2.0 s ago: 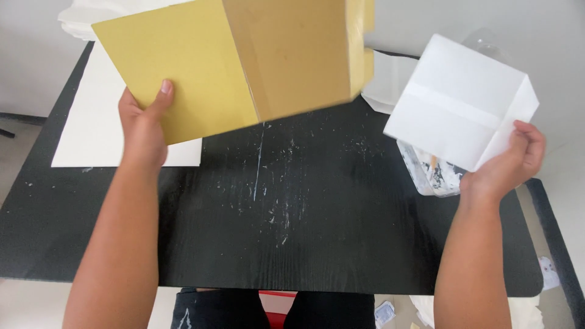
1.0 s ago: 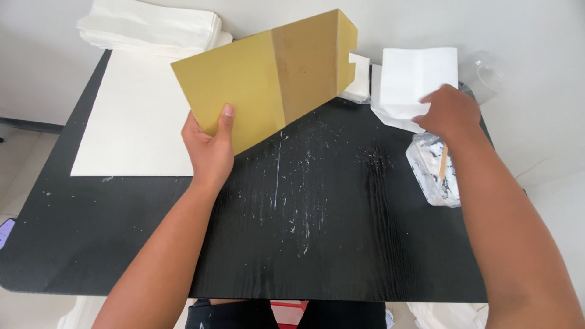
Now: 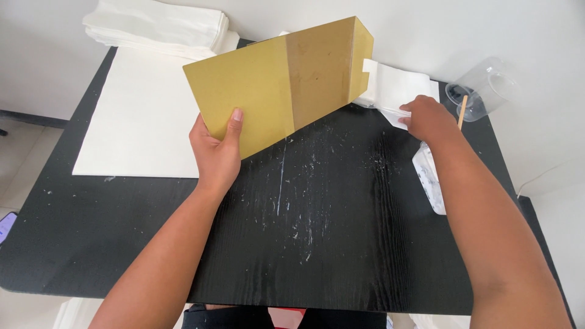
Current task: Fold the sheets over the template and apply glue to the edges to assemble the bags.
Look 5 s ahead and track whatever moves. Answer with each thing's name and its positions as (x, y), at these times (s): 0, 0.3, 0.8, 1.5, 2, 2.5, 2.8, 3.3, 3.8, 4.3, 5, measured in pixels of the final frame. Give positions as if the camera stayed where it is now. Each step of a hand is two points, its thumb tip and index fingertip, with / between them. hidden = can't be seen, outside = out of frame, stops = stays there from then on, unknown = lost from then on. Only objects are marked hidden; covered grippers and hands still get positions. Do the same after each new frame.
yellow cardboard template: (280, 84) (280, 80) (377, 130) (336, 200) stops
white paper sheet: (144, 111) (144, 111) (144, 111) (144, 111) (144, 111) (105, 76) (107, 77) (93, 68) (38, 50) (19, 63) outside
left hand: (240, 104)/(238, 104) (241, 103)/(233, 102) (249, 180)/(305, 122) (211, 180)/(216, 142) (199, 156)/(212, 131) (183, 160)/(195, 133) (175, 157)/(190, 140) (171, 135)/(184, 131) (109, 111)/(134, 100) (51, 100)/(86, 104) outside/(139, 305)
right hand: (403, 119)/(401, 109) (388, 107)/(392, 104) (418, 139)/(412, 138) (369, 172)/(383, 160) (356, 167)/(362, 154) (234, 83)/(227, 62) (207, 60)/(197, 58) (207, 56)/(200, 54) (207, 55)/(206, 57) (187, 99)/(183, 66) (403, 241)/(403, 237)

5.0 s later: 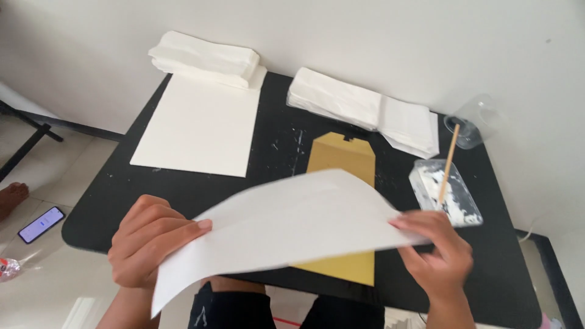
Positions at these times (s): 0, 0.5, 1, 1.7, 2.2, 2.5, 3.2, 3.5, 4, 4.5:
yellow cardboard template: (340, 163) (340, 163) (340, 163) (340, 163) (340, 163) (353, 201) (286, 184) (312, 189) (336, 181) (346, 185)
white paper sheet: (292, 224) outside (358, 313) (383, 184) (430, 136) (436, 146) (383, 156) (364, 168) (377, 169) (357, 123)
left hand: (202, 256)/(202, 224) (261, 278)/(250, 290) (272, 254)/(274, 246) (297, 146)/(278, 167) (345, 144)/(334, 127) (333, 138)/(331, 142) (238, 96)/(234, 96) (271, 101)/(268, 101) (311, 113)/(312, 113) (329, 115)/(330, 117)
right hand: (397, 227)/(396, 221) outside outside (447, 199)/(451, 189) (475, 147)/(501, 144) (481, 152)/(519, 148) (429, 153)/(465, 138) (396, 161)/(415, 143) (376, 172)/(374, 157) (374, 169)/(375, 157)

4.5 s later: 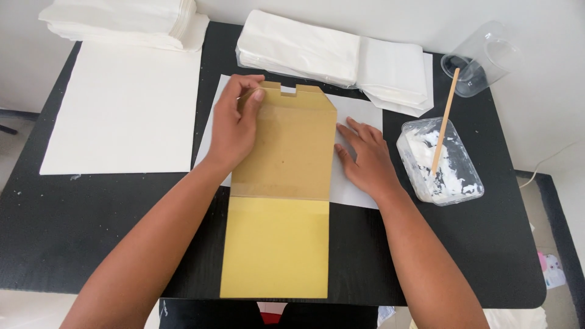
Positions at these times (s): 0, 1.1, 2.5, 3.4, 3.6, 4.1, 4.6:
yellow cardboard template: (281, 190) (295, 193) (298, 195) (298, 196) (299, 196) (296, 204) (296, 204)
white paper sheet: (336, 146) (336, 146) (336, 146) (336, 146) (336, 146) (336, 146) (296, 99)
left hand: (259, 88)/(261, 90) (285, 108)/(282, 113) (289, 126)/(288, 110) (288, 127)/(288, 108) (296, 133)/(298, 112) (310, 149)/(303, 121) (310, 155)/(304, 122)
right hand: (336, 145)/(339, 128) (338, 143)/(343, 123) (335, 146)/(342, 124) (335, 146)/(343, 124) (335, 146)/(343, 124) (339, 141)/(347, 122) (344, 144)/(361, 127)

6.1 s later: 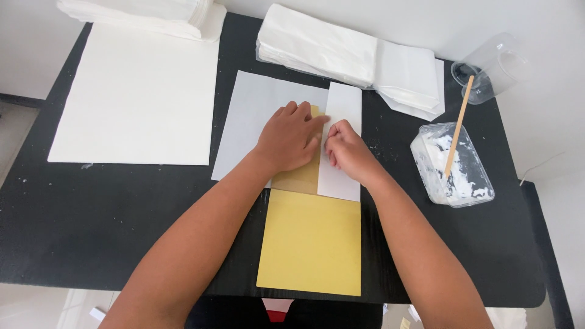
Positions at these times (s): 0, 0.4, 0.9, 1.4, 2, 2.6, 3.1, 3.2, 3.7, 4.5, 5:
white paper sheet: (288, 96) (289, 98) (289, 99) (337, 126) (337, 174) (340, 179) (351, 156) (350, 154) (344, 185) (280, 160) (280, 160)
left hand: (319, 138)/(322, 122) (329, 154)/(323, 125) (325, 159)/(332, 125) (357, 186)/(362, 156) (367, 143)/(366, 112) (370, 150)/(366, 121) (357, 220)/(368, 193) (357, 211)/(367, 188) (363, 154)/(368, 128) (335, 221)/(336, 206) (278, 146)/(256, 115)
right hand: (329, 145)/(328, 139) (347, 192)/(352, 169) (336, 227)/(354, 192) (342, 235)/(358, 197) (353, 247)/(367, 208) (354, 246)/(367, 208) (356, 245)/(369, 209) (357, 245)/(369, 208) (356, 245)/(369, 208) (327, 157)/(330, 131) (328, 154)/(331, 131)

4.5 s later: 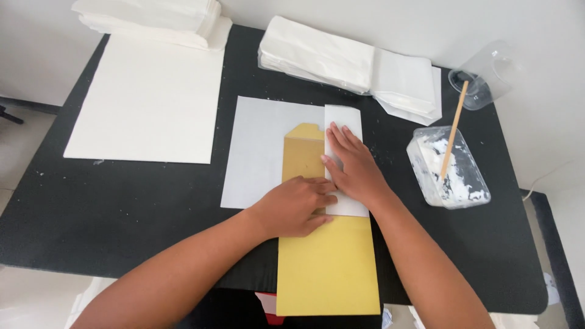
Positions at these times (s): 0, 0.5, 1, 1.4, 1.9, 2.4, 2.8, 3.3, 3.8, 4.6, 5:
white paper sheet: (274, 151) (274, 151) (280, 168) (281, 152) (290, 164) (321, 123) (329, 124) (331, 138) (331, 161) (325, 124) (336, 144)
left hand: (330, 218)/(332, 205) (276, 146)/(257, 117) (274, 154)/(262, 123) (273, 157)/(256, 122) (280, 148)/(234, 98) (296, 139)/(290, 131) (332, 158)/(330, 151) (327, 168)/(332, 161) (338, 181)/(327, 149) (328, 184)/(318, 151) (332, 183)/(315, 157)
right hand: (324, 157)/(327, 133) (325, 155)/(328, 133) (324, 156)/(327, 135) (325, 156)/(328, 134) (326, 157)/(328, 135) (331, 153)/(328, 134) (336, 156)/(327, 136) (337, 157)/(330, 132) (340, 157)/(336, 128) (286, 157)/(283, 138) (275, 141)/(284, 125)

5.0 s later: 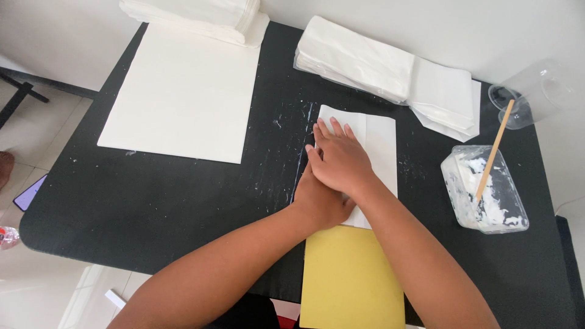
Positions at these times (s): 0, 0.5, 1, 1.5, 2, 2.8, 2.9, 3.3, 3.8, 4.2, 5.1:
yellow cardboard template: (349, 247) (349, 247) (349, 247) (355, 243) (396, 261) (413, 261) stops
white paper sheet: (373, 155) (374, 156) (373, 142) (357, 170) (390, 180) (389, 179) (389, 179) (389, 179) (396, 180) (385, 137) (385, 137)
left hand: (365, 195)/(347, 165) (367, 194)/(349, 169) (364, 193)/(350, 160) (334, 175)/(351, 150) (367, 189)/(376, 168) (380, 174)/(376, 147) (375, 156)/(367, 130) (363, 193)/(359, 156) (368, 238)/(387, 191) (370, 226)/(401, 212) (399, 252)/(404, 217)
right hand: (308, 146)/(315, 129) (305, 133)/(316, 122) (303, 122)/(315, 109) outside/(340, 280) outside/(388, 299) (397, 255)/(394, 225) (397, 255)/(394, 225) (398, 254)/(394, 225) (399, 253)/(405, 222) (400, 254)/(404, 221) (525, 152)/(527, 152)

